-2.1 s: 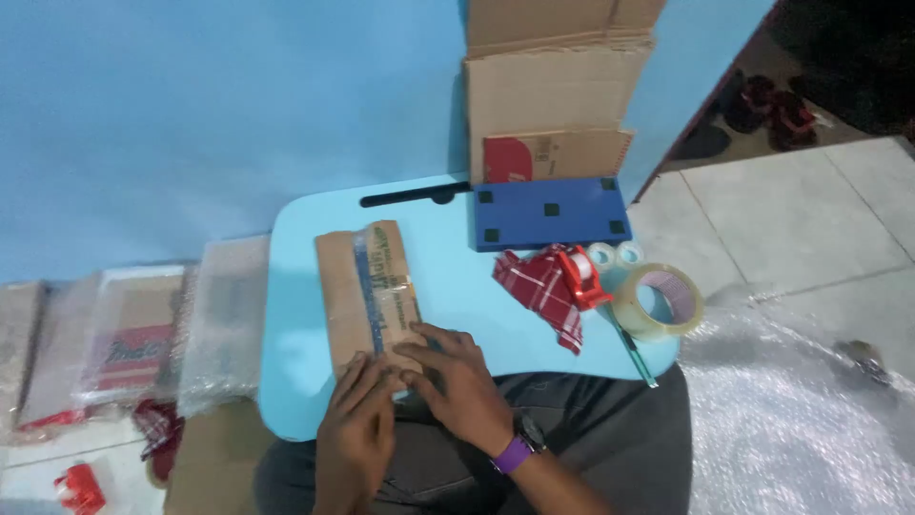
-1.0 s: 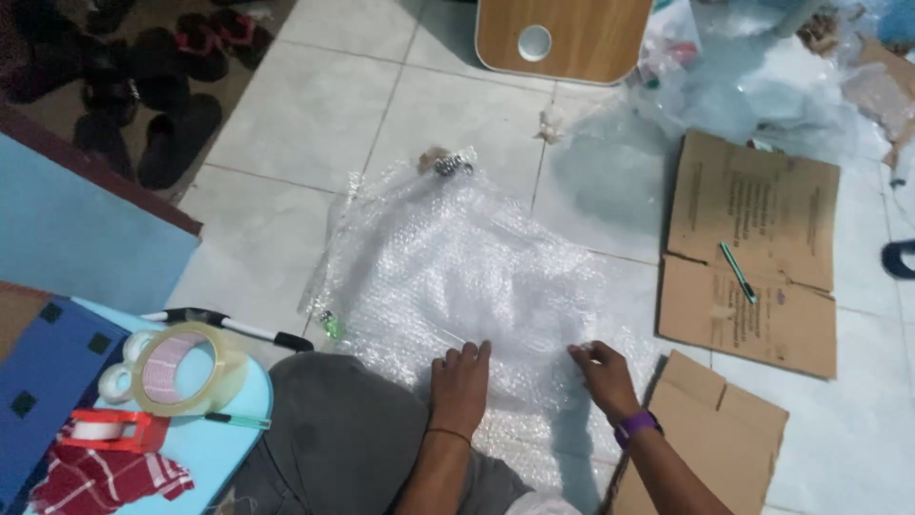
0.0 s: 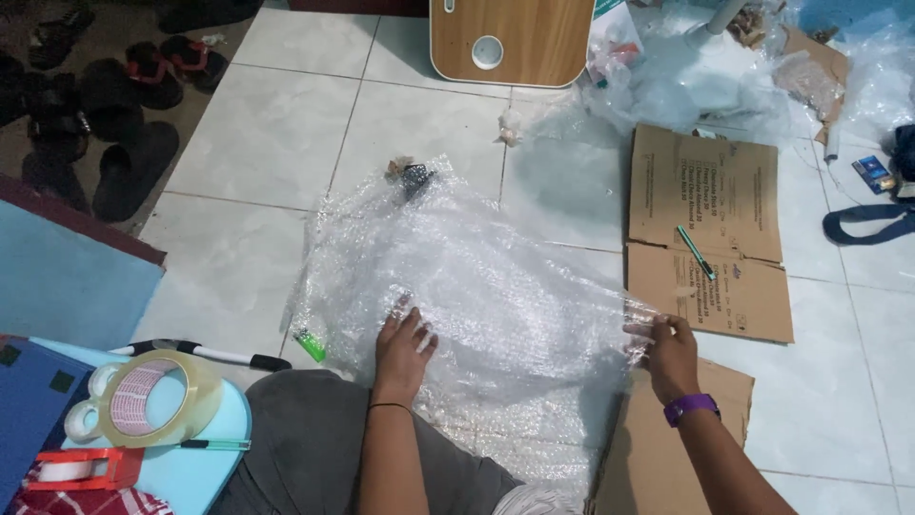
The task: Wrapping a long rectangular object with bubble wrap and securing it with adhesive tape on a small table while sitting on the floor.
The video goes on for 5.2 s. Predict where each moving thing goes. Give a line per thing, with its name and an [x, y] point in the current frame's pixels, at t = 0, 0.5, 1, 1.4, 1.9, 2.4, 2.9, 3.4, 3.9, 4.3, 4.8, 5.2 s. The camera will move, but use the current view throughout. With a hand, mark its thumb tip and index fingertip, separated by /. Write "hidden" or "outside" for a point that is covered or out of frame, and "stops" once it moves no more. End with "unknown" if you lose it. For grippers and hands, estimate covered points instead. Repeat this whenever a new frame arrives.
clear bubble wrap sheet: [508, 308] [505, 317] [493, 344] [483, 324] [455, 327] [471, 327] [471, 374] [507, 488] outside hidden hidden hidden
left hand: [417, 310]/[412, 305] [427, 324]/[431, 318] [447, 349]/[448, 343] [457, 343]/[458, 358] [465, 350]/[474, 368] [449, 369]/[451, 356] [427, 443]/[371, 396] outside/[311, 468] unknown
right hand: [655, 319]/[650, 317] [629, 370]/[610, 372] [544, 450]/[527, 443] [574, 355]/[570, 354] [512, 393]/[503, 387] [582, 309]/[543, 316] [548, 360]/[528, 367] [617, 271]/[583, 268] [160, 205]/[186, 227] outside unknown

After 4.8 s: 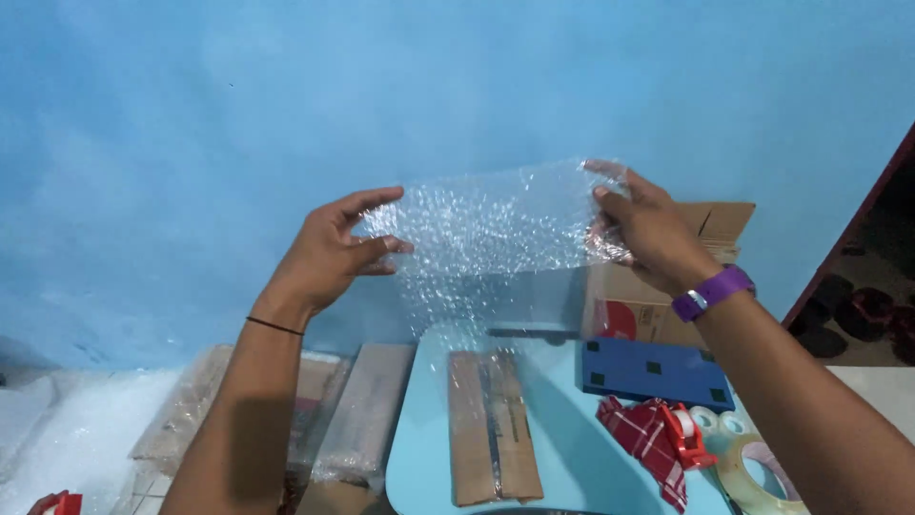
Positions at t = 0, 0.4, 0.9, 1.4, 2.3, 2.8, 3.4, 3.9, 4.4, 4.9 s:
clear bubble wrap sheet: [500, 250] [491, 254] [491, 316] [509, 374] [499, 423] [490, 431] [480, 437] [494, 444] [483, 507] [463, 494]
left hand: [392, 246]/[397, 195] [370, 291]/[378, 225] [398, 437]/[405, 388] [409, 464]/[415, 424] [407, 415]/[412, 384] [392, 495]/[385, 459] outside/[469, 503] outside [90, 503]/[109, 461] [111, 503]/[110, 459]
right hand: [603, 188]/[596, 160] [636, 220]/[623, 178] [610, 384]/[594, 367] [598, 432]/[586, 415] [575, 509]/[580, 506] [589, 493]/[583, 489] [589, 497]/[576, 488] [629, 440]/[565, 428] [542, 402]/[529, 371] [513, 403]/[508, 394]

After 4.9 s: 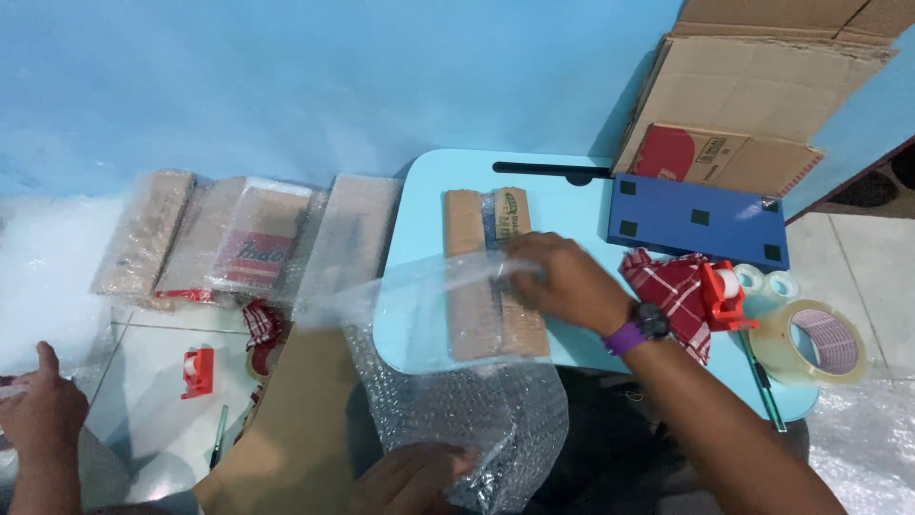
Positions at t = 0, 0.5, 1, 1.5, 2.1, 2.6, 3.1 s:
clear bubble wrap sheet: [450, 365] [658, 249] [524, 256] [508, 260] [527, 266] [501, 271] [505, 271]
long cardboard-wrapped package: [495, 275] [495, 275] [495, 275] [495, 275] [495, 275] [462, 264] [473, 253]
left hand: [54, 383]/[34, 341] [363, 479]/[353, 445] [483, 419]/[490, 407] [500, 405]/[484, 377] [502, 390]/[497, 370] [508, 399]/[502, 376] [496, 384]/[507, 372]
right hand: [518, 280]/[512, 269] [862, 89]/[857, 46] outside [461, 148]/[453, 128] [528, 418]/[525, 386] [510, 353]/[508, 323] [500, 310]/[507, 300]

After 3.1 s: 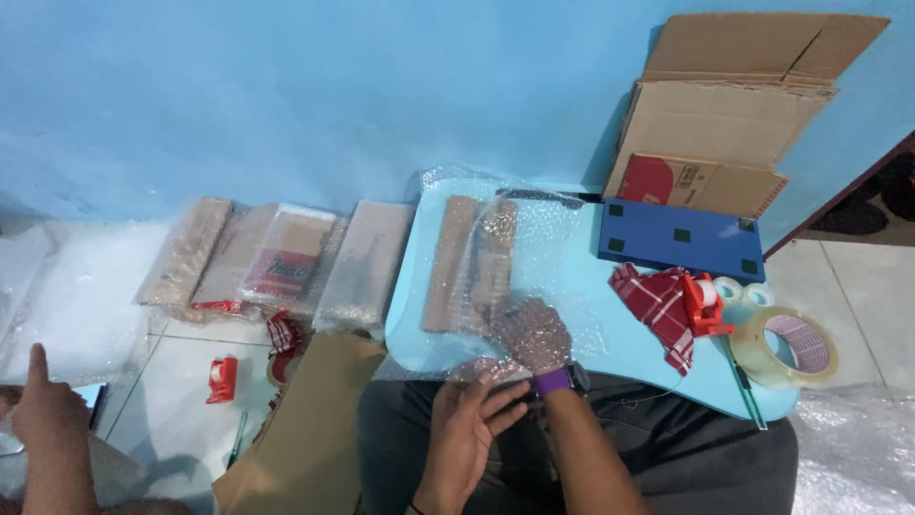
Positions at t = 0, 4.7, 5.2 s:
clear bubble wrap sheet: [493, 279] [497, 244] [482, 244]
long cardboard-wrapped package: [470, 267] [565, 450] [499, 292]
left hand: [484, 377]/[495, 369] [443, 291]/[470, 283] [435, 278]/[422, 257]
right hand: [495, 320]/[503, 313] [669, 432]/[644, 417] [562, 264]/[567, 265]

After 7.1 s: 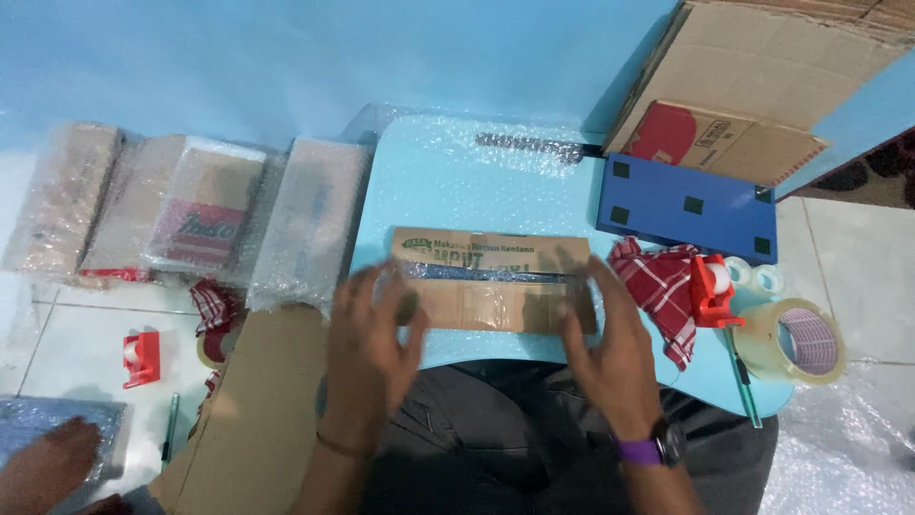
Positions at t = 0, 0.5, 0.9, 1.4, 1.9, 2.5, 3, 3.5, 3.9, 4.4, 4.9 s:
clear bubble wrap sheet: [479, 222] [474, 226] [471, 227] [462, 228] [460, 227] [459, 225] [457, 227] [460, 230] [460, 228] [459, 226] [471, 227]
long cardboard-wrapped package: [492, 280] [481, 280] [477, 277] [473, 282] [473, 281] [467, 278] [469, 278] [477, 281] [479, 280] stops
left hand: [426, 313]/[411, 270] [480, 380]/[489, 342] [481, 385]/[490, 340] [490, 397]/[490, 344] [490, 403]/[490, 346] [490, 404]/[492, 347] [486, 404]/[489, 347] [479, 404]/[487, 350] [478, 398]/[489, 348] [467, 360]/[475, 340] [469, 316]/[468, 309]
right hand: [561, 316]/[586, 265] [533, 343]/[521, 299] [542, 328]/[523, 286] [512, 342]/[487, 239] [510, 338]/[480, 238] [506, 334]/[473, 241] [511, 331]/[476, 244] [518, 333]/[483, 246] [516, 333]/[484, 245] [507, 335]/[489, 250] [528, 315]/[526, 307]

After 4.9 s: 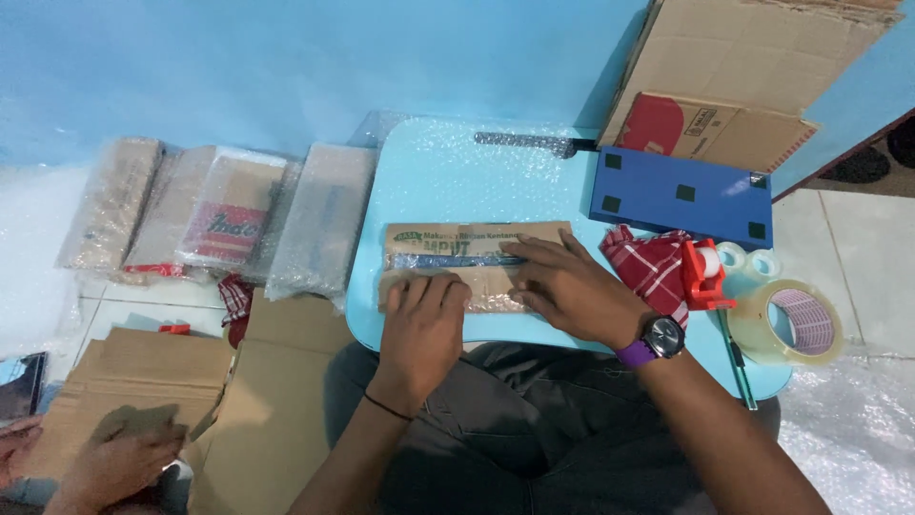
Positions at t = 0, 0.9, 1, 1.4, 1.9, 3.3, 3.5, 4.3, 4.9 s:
red tape dispenser: [703, 273] [703, 273] [703, 273] [703, 273] [704, 265] [677, 295] [693, 296] [631, 323] [639, 323]
red plaid cloth: [649, 270] [649, 270] [649, 270] [649, 270] [649, 270] [656, 248] [664, 248] stops
left hand: [466, 302]/[465, 295] [461, 326]/[452, 277] [442, 315]/[427, 271] [490, 313]/[486, 252] [485, 290]/[493, 247] [479, 283]/[484, 247] [478, 282]/[484, 244] [619, 366]/[638, 281] [637, 364]/[671, 282]
right hand: [521, 300]/[521, 294] [528, 294]/[533, 298] [527, 295]/[534, 296] [523, 301]/[531, 300] [688, 291]/[741, 254] [669, 327]/[712, 306] [683, 327]/[733, 307] [657, 340]/[659, 341] [675, 337]/[662, 365]

